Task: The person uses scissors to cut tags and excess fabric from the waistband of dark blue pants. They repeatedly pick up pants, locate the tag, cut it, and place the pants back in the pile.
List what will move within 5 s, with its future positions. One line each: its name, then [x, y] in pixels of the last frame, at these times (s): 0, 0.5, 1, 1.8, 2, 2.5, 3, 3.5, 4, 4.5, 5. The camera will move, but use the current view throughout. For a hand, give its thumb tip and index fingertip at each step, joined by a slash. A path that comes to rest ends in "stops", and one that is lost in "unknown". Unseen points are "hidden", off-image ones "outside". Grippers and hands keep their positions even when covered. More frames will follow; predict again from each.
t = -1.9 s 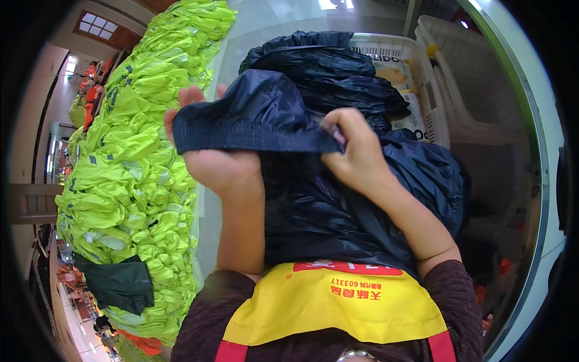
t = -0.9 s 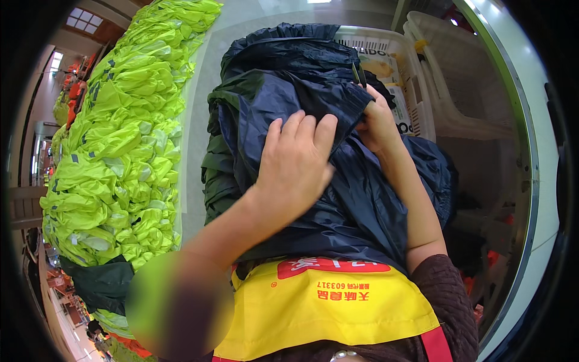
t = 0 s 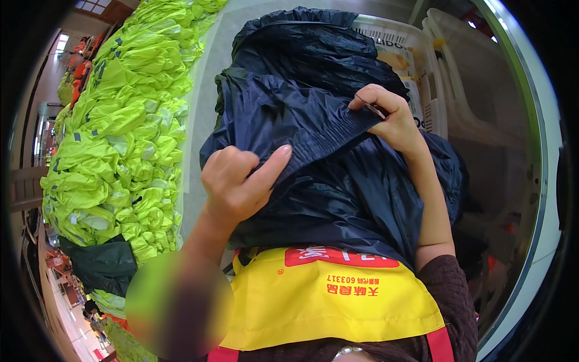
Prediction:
metal thread snips: [373, 109] [369, 106] [366, 166] [374, 182] [377, 177] [384, 155] [399, 75] [369, 124] [383, 95] [367, 100] [365, 113]
dark blue pants: [289, 127] [296, 135] [291, 149] [284, 158] [283, 160] [280, 155] [295, 111] [301, 104] stops
left hand: [267, 163]/[287, 151] [259, 129]/[268, 129] [302, 221]/[302, 211] [258, 158]/[253, 141] [251, 151]/[248, 150] [214, 138]/[221, 141] [224, 110]/[222, 93] [253, 63]/[266, 66] [337, 158]/[316, 140] [326, 125]/[324, 113] [328, 127]/[327, 127]
right hand: [355, 121]/[354, 107] [352, 122]/[355, 126] [362, 191]/[351, 177] [372, 199]/[361, 185] [372, 194]/[362, 181] [374, 174]/[368, 161] [391, 83]/[391, 87] [352, 140]/[360, 129] [362, 101]/[359, 116] [351, 113]/[353, 123] [354, 126]/[360, 138]

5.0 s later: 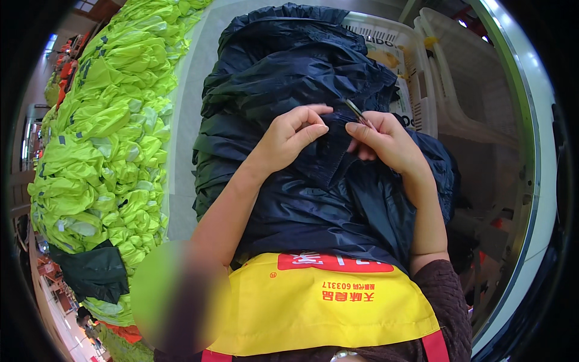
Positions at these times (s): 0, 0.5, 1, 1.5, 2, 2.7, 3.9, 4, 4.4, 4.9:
metal thread snips: [358, 114] [344, 131] [349, 108] [365, 119] [355, 113] [349, 109] [362, 111] [365, 111] [367, 103] [386, 90]
dark blue pants: [289, 104] [296, 104] [295, 102] [298, 145] [349, 173] [297, 188] [300, 211] [301, 209] [319, 197] [319, 197]
dark blue pants: [294, 31] [294, 31] [294, 31] [294, 31] [294, 31] [294, 31] [294, 31] [294, 31] outside [323, 59]
left hand: [320, 129]/[318, 128] [323, 127]/[323, 129] [319, 120]/[321, 129] [230, 52]/[238, 56] [266, 138]/[243, 143] [192, 163]/[190, 171] [205, 138]/[205, 139] [206, 125]/[204, 128] [280, 31]/[279, 17] [306, 97]/[322, 85]
right hand: [348, 128]/[353, 139] [353, 143]/[356, 126] [357, 119]/[364, 111] [347, 152]/[341, 130] [480, 212]/[478, 196] [342, 118]/[341, 121] [353, 116]/[347, 117] [356, 116]/[350, 115] [357, 104]/[351, 103] [383, 84]/[373, 89]

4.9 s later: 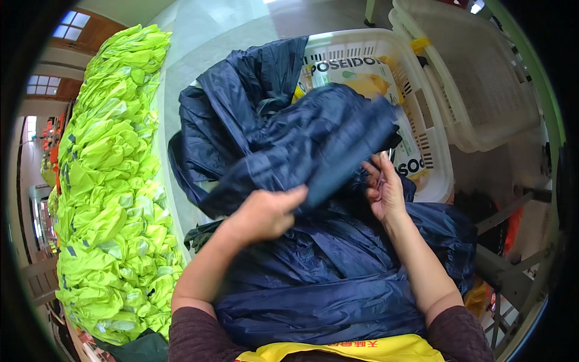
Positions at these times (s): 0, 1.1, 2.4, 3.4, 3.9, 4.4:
metal thread snips: [387, 159] [299, 278] [329, 286] [354, 277] [363, 270] [378, 304]
dark blue pants: [294, 149] [256, 260] [276, 299] [278, 312] [281, 317] [284, 320]
left hand: [289, 215]/[303, 191] [242, 271]/[253, 259] [316, 358]/outside [318, 344]/[323, 327] [322, 355]/[325, 330] [330, 343]/[327, 332]
right hand: [381, 155]/[370, 159] [314, 280]/[306, 274] [330, 289]/[341, 278] [327, 301]/[334, 287] [331, 297]/[332, 280] [347, 330]/[351, 306]

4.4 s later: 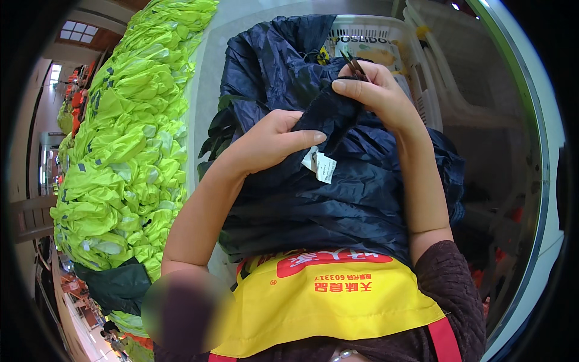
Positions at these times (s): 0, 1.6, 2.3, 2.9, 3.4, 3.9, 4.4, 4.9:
metal thread snips: [354, 67] [332, 117] [347, 87] [322, 107] [328, 105] [320, 114] [314, 119] [340, 106]
dark blue pants: [294, 98] [282, 78] [289, 84] [282, 84] [286, 85] [286, 87] stops
left hand: [324, 137]/[323, 141] [324, 127]/[322, 118] [324, 132]/[325, 122] [305, 126]/[307, 122] [313, 134]/[316, 124] [320, 141]/[323, 128] [318, 148]/[321, 133] [318, 145]/[317, 135]
right hand: [337, 84]/[341, 90] [312, 101]/[311, 93] [314, 93]/[311, 91] [329, 114]/[330, 116] [335, 111]/[333, 116] [327, 120]/[332, 125] [321, 123]/[328, 125] [308, 109]/[312, 103]

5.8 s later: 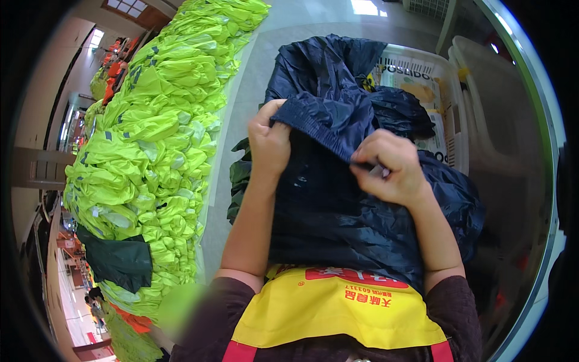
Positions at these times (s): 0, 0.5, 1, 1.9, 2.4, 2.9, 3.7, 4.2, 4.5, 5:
metal thread snips: [375, 169] [356, 193] [388, 145] [357, 143] [358, 142] [362, 144] [410, 116] [368, 144] [363, 150] [364, 154]
dark blue pants: [327, 109] [340, 114] [346, 114] [342, 111] [342, 111] [343, 114] [352, 119] stops
left hand: [290, 110]/[295, 105] [330, 119]/[341, 120] [361, 140]/[358, 140] [336, 125]/[345, 131] [343, 135]/[345, 135] [345, 136]/[346, 134] [354, 137]/[352, 140] [346, 133]/[347, 138] [350, 141]/[351, 142] [357, 144]/[355, 145]
right hand: [360, 170]/[362, 159] [346, 200]/[342, 181] [357, 149]/[361, 136] [358, 157]/[371, 158] [363, 155]/[372, 160] [364, 157]/[379, 163] [388, 114]/[389, 119] [373, 154]/[377, 156] [371, 158]/[373, 158] [371, 165]/[377, 167]

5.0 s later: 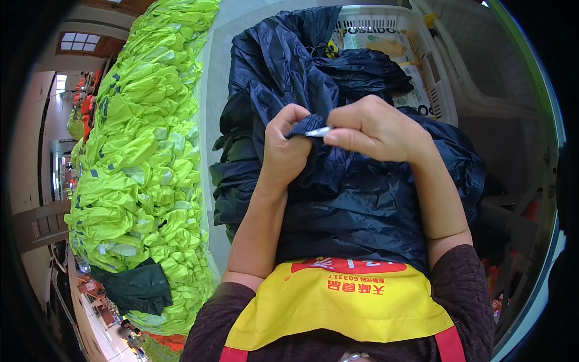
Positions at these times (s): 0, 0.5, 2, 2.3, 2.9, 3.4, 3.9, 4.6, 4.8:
metal thread snips: [319, 132] [316, 115] [350, 91] [349, 96] [324, 96] [310, 127] [310, 124] [331, 95] [369, 67]
left hand: [314, 121]/[312, 123] [316, 120]/[316, 120] [306, 120]/[313, 107] [309, 128]/[317, 114] [299, 122]/[307, 110] [299, 125]/[309, 109] [290, 117]/[290, 97] [321, 139]/[326, 122] [332, 147]/[333, 135]
right hand: [327, 144]/[341, 142] [311, 136]/[308, 119] [323, 106]/[327, 103] [320, 110]/[324, 103] [335, 104]/[337, 108] [318, 134]/[333, 132] [323, 140]/[323, 118] [318, 115]/[315, 110] [346, 90]/[330, 75]

